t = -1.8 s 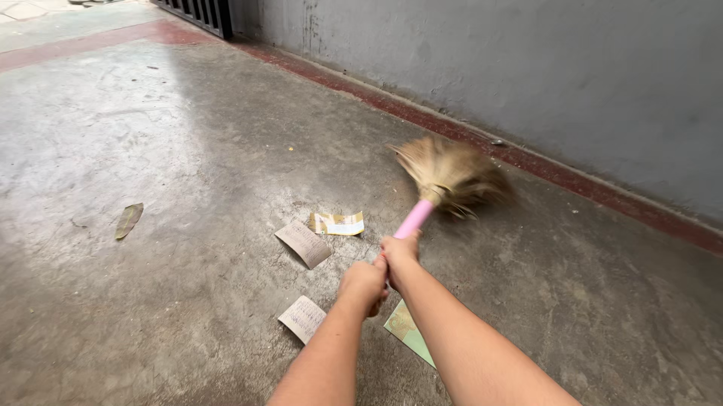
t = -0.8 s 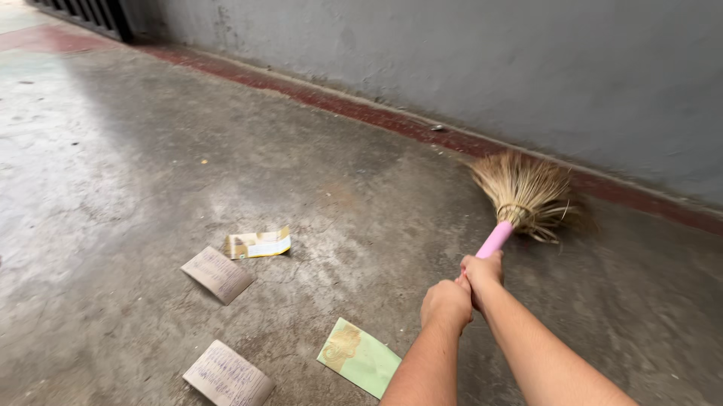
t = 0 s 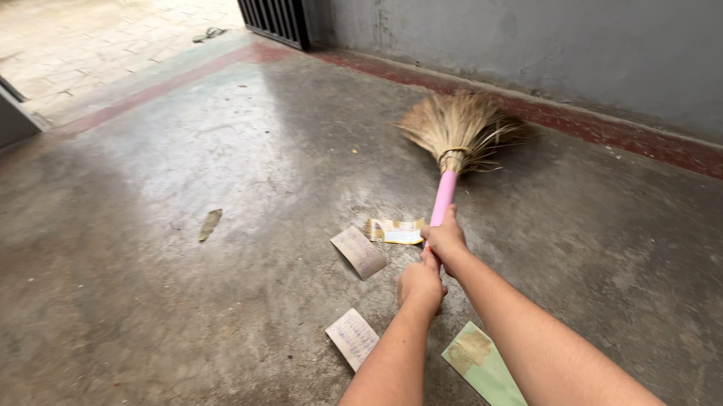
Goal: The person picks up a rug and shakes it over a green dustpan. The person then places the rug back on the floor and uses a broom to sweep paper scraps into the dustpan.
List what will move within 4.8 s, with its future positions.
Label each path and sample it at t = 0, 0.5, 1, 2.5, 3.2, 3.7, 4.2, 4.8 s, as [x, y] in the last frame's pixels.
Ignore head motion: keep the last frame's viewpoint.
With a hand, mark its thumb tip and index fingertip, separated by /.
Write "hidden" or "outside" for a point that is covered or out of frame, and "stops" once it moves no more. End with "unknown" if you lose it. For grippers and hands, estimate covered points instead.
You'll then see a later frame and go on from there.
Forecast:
straw broom with pink handle: [452, 165] [546, 156] [476, 207] outside [585, 320] [520, 372] [418, 296] [554, 391]
left hand: [424, 246]/[437, 280] [491, 242]/[496, 280] [410, 285]/[410, 324] outside outside outside [326, 385]/outside outside
right hand: [425, 233]/[455, 202] [492, 226]/[528, 205] [418, 266]/[462, 249] outside [491, 387]/[527, 374] [446, 404]/[477, 404] [374, 355]/[397, 350] outside

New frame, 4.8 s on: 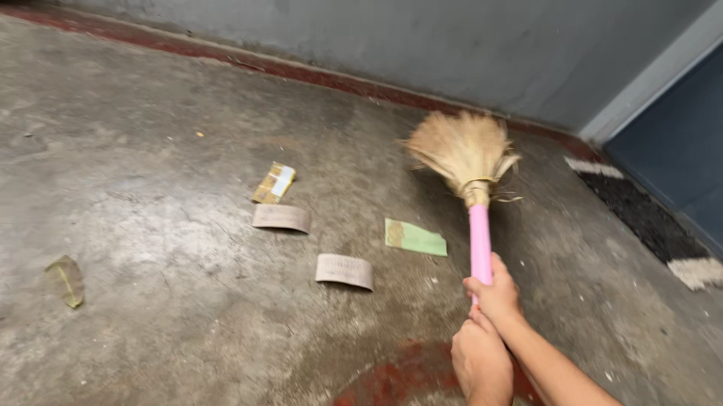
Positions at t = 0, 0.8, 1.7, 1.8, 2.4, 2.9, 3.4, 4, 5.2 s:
straw broom with pink handle: [476, 193] [581, 273] [466, 256] [483, 264] [468, 324] [395, 268] [446, 317] [420, 259] outside
left hand: [475, 310]/[486, 335] [518, 332]/[504, 366] [435, 386]/outside [455, 400]/outside outside outside outside [348, 386]/outside outside
right hand: [466, 281]/[482, 252] [506, 315]/[547, 308] [418, 330]/[437, 307] [443, 344]/[461, 322] [397, 376]/[443, 353] [349, 368]/[385, 326] [367, 382]/[422, 359] [360, 334]/[394, 304] outside

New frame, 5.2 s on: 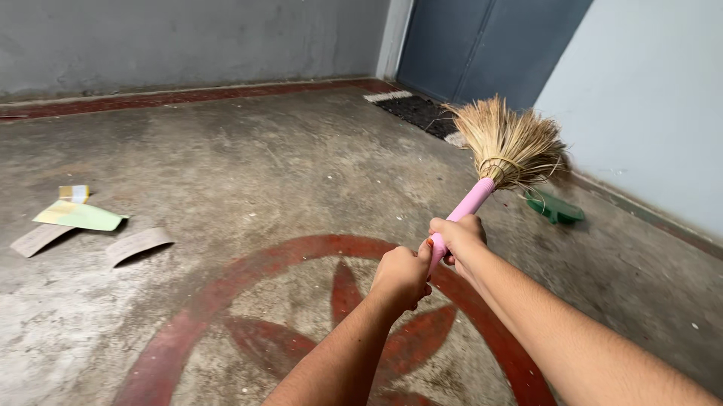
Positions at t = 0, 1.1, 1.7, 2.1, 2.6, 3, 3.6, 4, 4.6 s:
straw broom with pink handle: [494, 175] [576, 241] [526, 274] [413, 243] [270, 231] [373, 209] [485, 260] [417, 241] [211, 264]
left hand: [432, 239]/[425, 280] [537, 290]/[533, 327] [479, 321]/[475, 358] [372, 314]/[381, 355] [281, 332]/[300, 360] [396, 313]/[412, 345] [441, 329]/[445, 367] [379, 321]/[390, 361] outside
right hand: [434, 225]/[436, 232] [528, 282]/[531, 284] [476, 314]/[481, 317] [378, 303]/[395, 295] [276, 309]/[286, 292] [381, 290]/[390, 272] [445, 311]/[464, 309] [381, 301]/[401, 290] [178, 388]/[203, 355]

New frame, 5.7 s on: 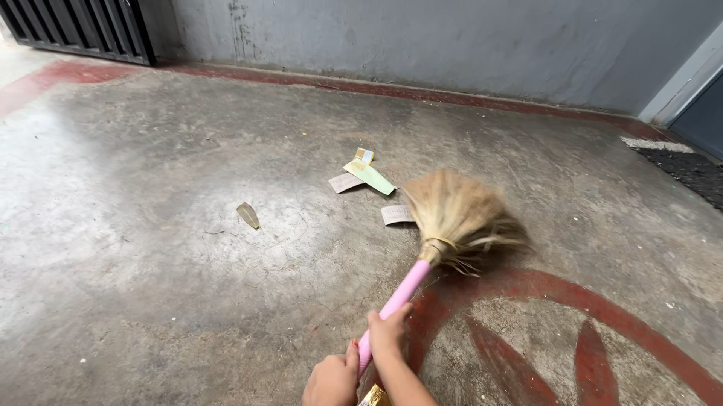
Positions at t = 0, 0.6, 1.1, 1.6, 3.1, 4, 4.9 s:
straw broom with pink handle: [433, 251] [510, 281] [503, 268] outside outside outside [590, 342]
left hand: [357, 339]/[357, 371] [438, 340]/[425, 371] [424, 345]/[413, 369] outside outside outside outside
right hand: [374, 309]/[406, 301] [457, 322]/[476, 322] [437, 318]/[445, 325] [607, 387]/[609, 393] outside outside [498, 399]/[499, 405]

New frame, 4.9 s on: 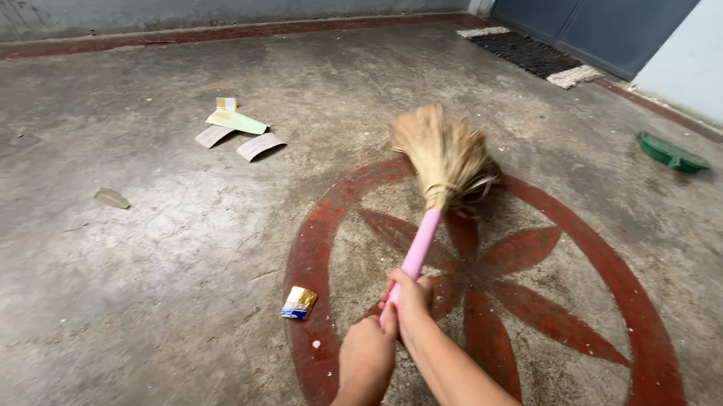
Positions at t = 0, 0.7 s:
straw broom with pink handle: [437, 197] [580, 292]
left hand: [391, 308]/[388, 340] [487, 353]/[468, 386]
right hand: [390, 274]/[393, 279] [502, 331]/[502, 338]

